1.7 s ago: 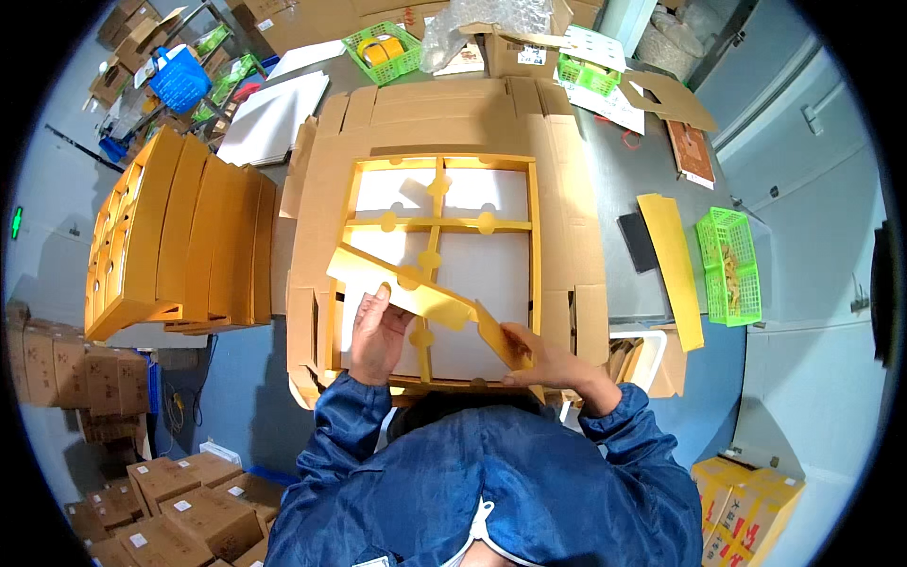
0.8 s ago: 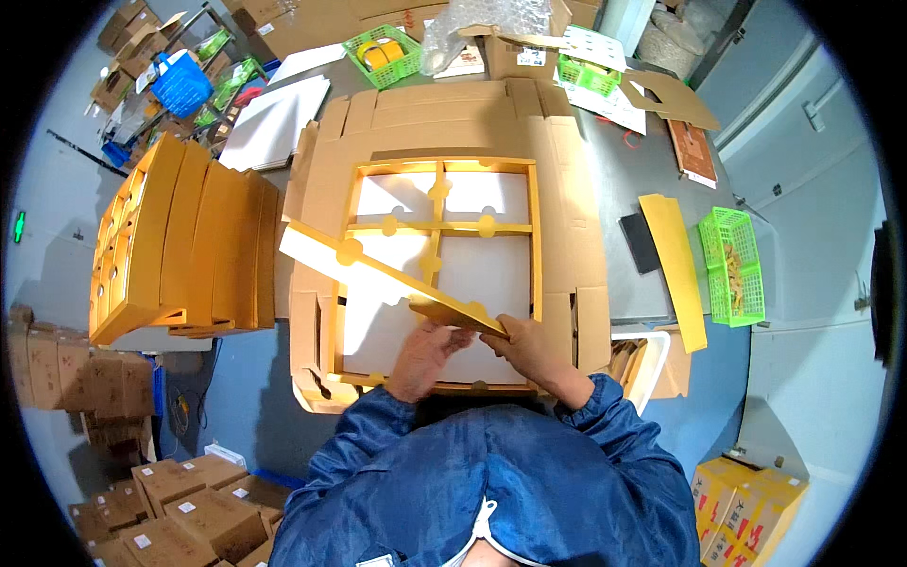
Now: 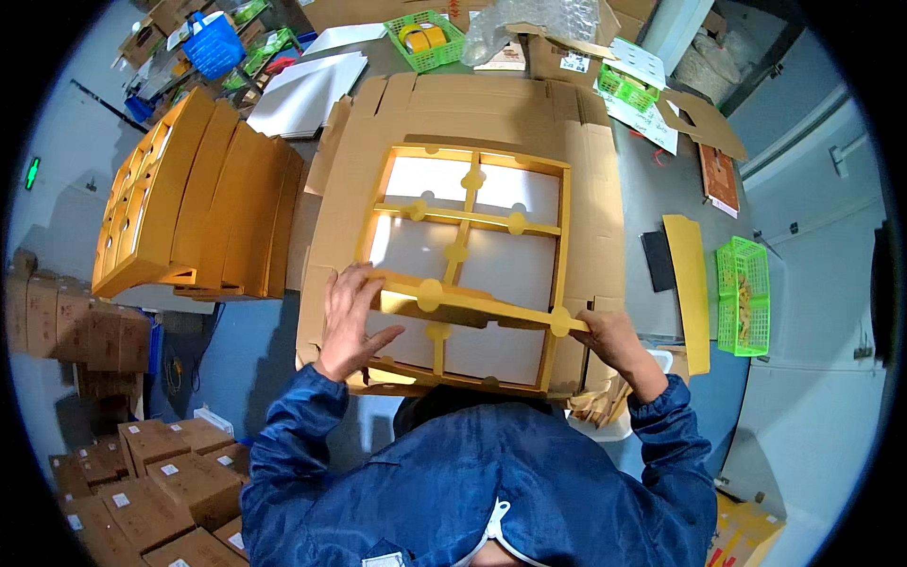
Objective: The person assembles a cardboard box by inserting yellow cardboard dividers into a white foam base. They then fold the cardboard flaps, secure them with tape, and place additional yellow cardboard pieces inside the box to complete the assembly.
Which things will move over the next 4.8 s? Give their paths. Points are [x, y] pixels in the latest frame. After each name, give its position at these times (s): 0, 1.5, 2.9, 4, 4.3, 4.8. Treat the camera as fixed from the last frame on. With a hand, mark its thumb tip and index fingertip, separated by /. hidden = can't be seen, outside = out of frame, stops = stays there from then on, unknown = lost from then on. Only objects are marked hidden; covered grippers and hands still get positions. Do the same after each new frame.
yellow cardboard divider strip: [475, 306] [463, 280] [454, 288] [443, 290] stops
left hand: [399, 330]/[385, 291] [376, 303]/[362, 293] [458, 304]/[447, 291] [507, 304]/[498, 280] [537, 316]/[530, 304] [520, 311]/[516, 305]
right hand: [571, 330]/[580, 324] [398, 285]/[403, 279] [461, 296]/[473, 300] [536, 279]/[545, 251] [535, 349]/[554, 331] [533, 345]/[546, 339]

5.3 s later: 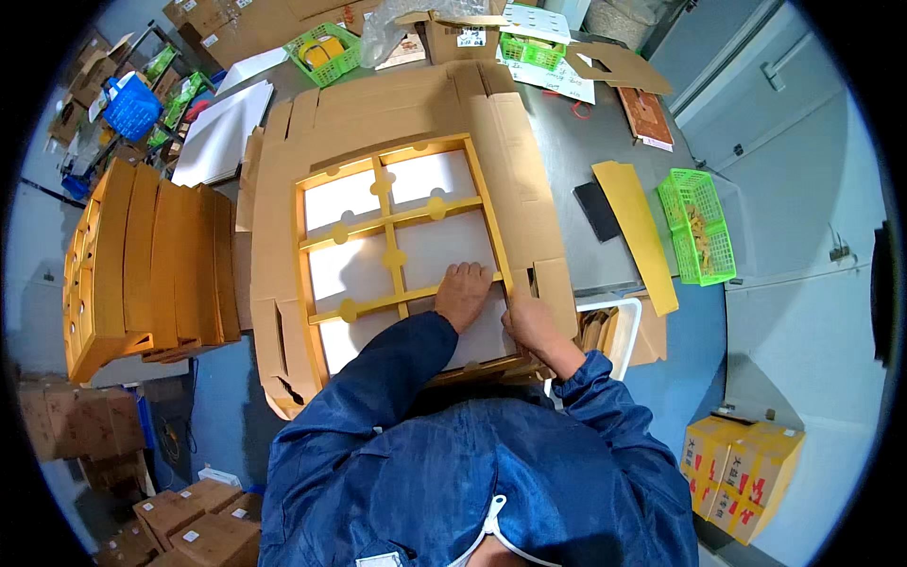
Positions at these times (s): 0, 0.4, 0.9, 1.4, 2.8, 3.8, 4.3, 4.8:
yellow cardboard divider strip: [404, 298] [441, 239] [452, 232] [446, 254] [442, 245] [165, 162] [55, 247] [58, 271]
yellow compartment tray with white base: [401, 261] [414, 238] [414, 236] [409, 278] [400, 278] [135, 234] [65, 293] [71, 308]
left hand: [480, 287]/[482, 282] [458, 236]/[456, 222] [423, 351]/[417, 330] [432, 268]/[428, 265] [346, 362]/[325, 354] [93, 394]/[96, 357] [122, 453]/[119, 441] [112, 447]/[115, 437]
right hand: [509, 313]/[516, 304] [527, 223]/[529, 211] [447, 254]/[461, 240] [448, 272]/[460, 268] [457, 268]/[446, 236] [376, 171]/[366, 148] [84, 225]/[96, 227] [78, 235]/[97, 234]

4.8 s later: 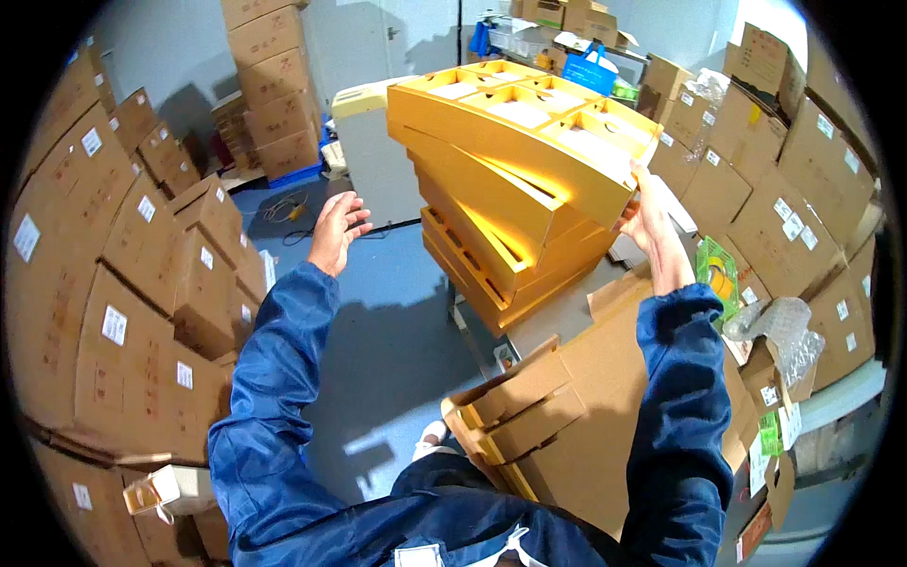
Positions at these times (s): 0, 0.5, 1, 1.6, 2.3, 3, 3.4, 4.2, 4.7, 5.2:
yellow compartment tray with white base: [524, 130] [511, 113] [529, 128] [538, 124] [582, 137] stops
flat die-cut cardboard sheet: [595, 418] [595, 418] [595, 418] [595, 418] [595, 418] [665, 444] [665, 446] [676, 435] stops
left hand: [347, 193]/[355, 193] [379, 102]/[405, 108] [420, 105]/[437, 113] [405, 110]/[419, 118] [516, 372]/[531, 364] [639, 524]/[659, 511] [637, 524]/[657, 511] [654, 522]/[668, 510] [679, 523]/[683, 514] [681, 513]/[684, 511]
right hand: [635, 161]/[616, 173] [640, 173]/[622, 179] [634, 207]/[623, 218] [557, 241]/[551, 247] [654, 538]/[661, 534] [671, 529]/[673, 529] [671, 530]/[673, 531] [688, 524]/[686, 522] [680, 526]/[678, 524] [693, 513]/[691, 507]

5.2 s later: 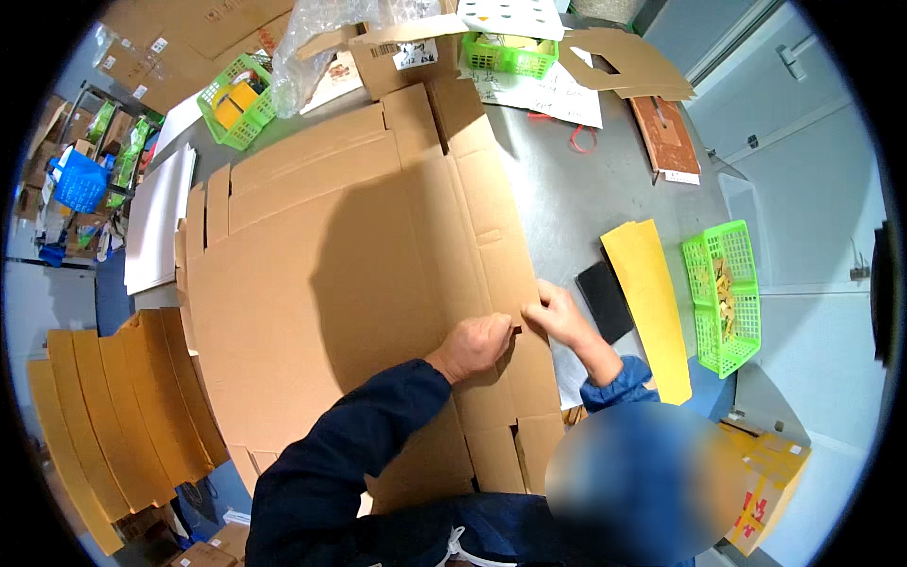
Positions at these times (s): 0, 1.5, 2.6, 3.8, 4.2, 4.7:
flat die-cut cardboard sheet: [354, 298] [320, 303] [323, 312] [345, 305] stops
bunch of small cardboard scraps: hidden [340, 284] [346, 277] [300, 237] [305, 303] [319, 379]
left hand: [506, 332]/[505, 327] [330, 257]/[338, 264] [333, 245]/[344, 245] [293, 229]/[297, 231] [334, 323]/[335, 318] [222, 392]/[220, 388]
right hand: [525, 304]/[515, 294] [512, 185]/[511, 163] [289, 168]/[294, 153] [317, 207]/[313, 193] [347, 303]/[330, 305] [297, 338]/[294, 352]

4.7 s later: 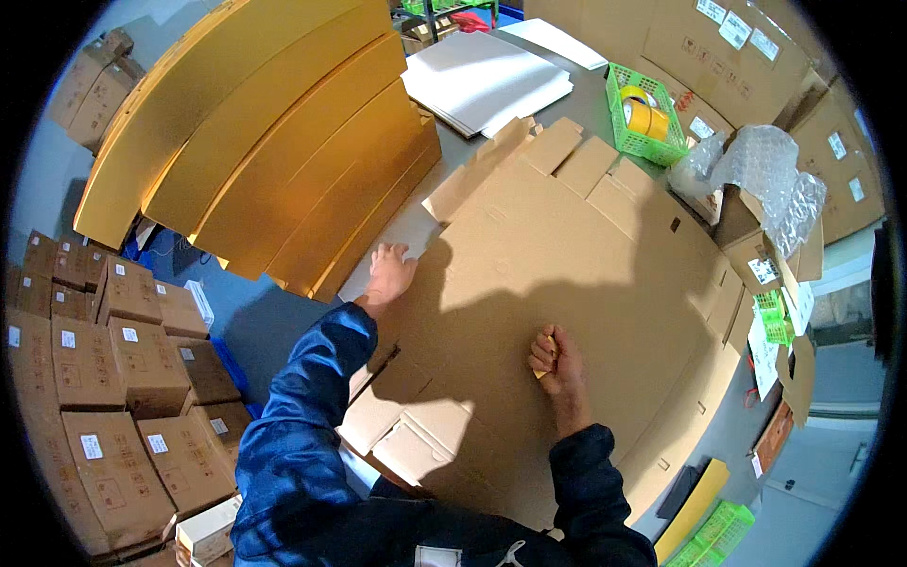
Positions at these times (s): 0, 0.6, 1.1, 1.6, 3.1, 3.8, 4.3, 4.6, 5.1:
flat die-cut cardboard sheet: [546, 326] [550, 322] [556, 321] [555, 315] [570, 306] [565, 307] [571, 332] [568, 331] [555, 331]
bunch of small cardboard scraps: [541, 369] [548, 366] [500, 316] [452, 269] [523, 288] [511, 219] [543, 249] [595, 405] [704, 566]
left hand: [418, 263]/[413, 254] [421, 274]/[415, 269] [445, 260]/[449, 260] [441, 260]/[448, 262] [491, 217]/[490, 212] [493, 208]/[499, 211] [484, 201]/[494, 210] [474, 195]/[475, 196] [410, 220]/[416, 221]
right hand: [561, 327]/[551, 333] [563, 325]/[555, 333] [507, 304]/[505, 315] [445, 266]/[459, 265] [513, 272]/[513, 268] [494, 222]/[507, 213] [547, 228]/[545, 234] [630, 389]/[623, 395] outside

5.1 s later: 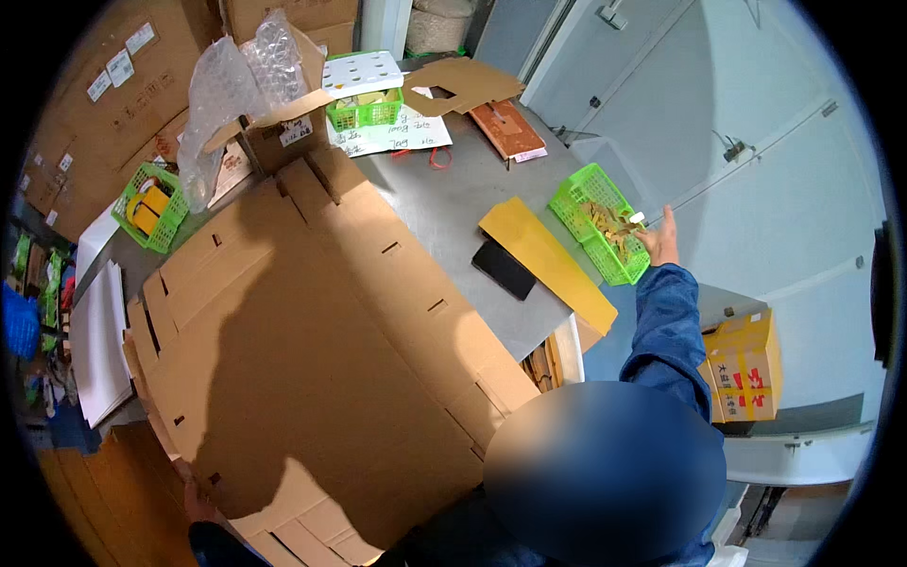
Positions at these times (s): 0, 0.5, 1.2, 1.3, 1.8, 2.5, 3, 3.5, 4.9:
flat die-cut cardboard sheet: [312, 361] [311, 382] [310, 421] [324, 425] [315, 438] [304, 426] [316, 402] [322, 405] [294, 386]
bunch of small cardboard scraps: [626, 227] [608, 231] stops
left hand: [190, 474]/[194, 465] [216, 498]/[216, 494] [201, 495]/[193, 492] [220, 510]/[211, 503] [400, 523]/[408, 508] [408, 506]/[414, 491] [402, 510]/[415, 494] [401, 513]/[413, 498] [415, 411]/[394, 387]
right hand: [671, 208]/[656, 215] [532, 326]/[525, 313] [428, 500]/[413, 492] [425, 499]/[412, 488] [436, 525]/[423, 522] [421, 507]/[410, 483] [414, 496]/[406, 483] [414, 500]/[413, 494] [436, 315]/[433, 300]

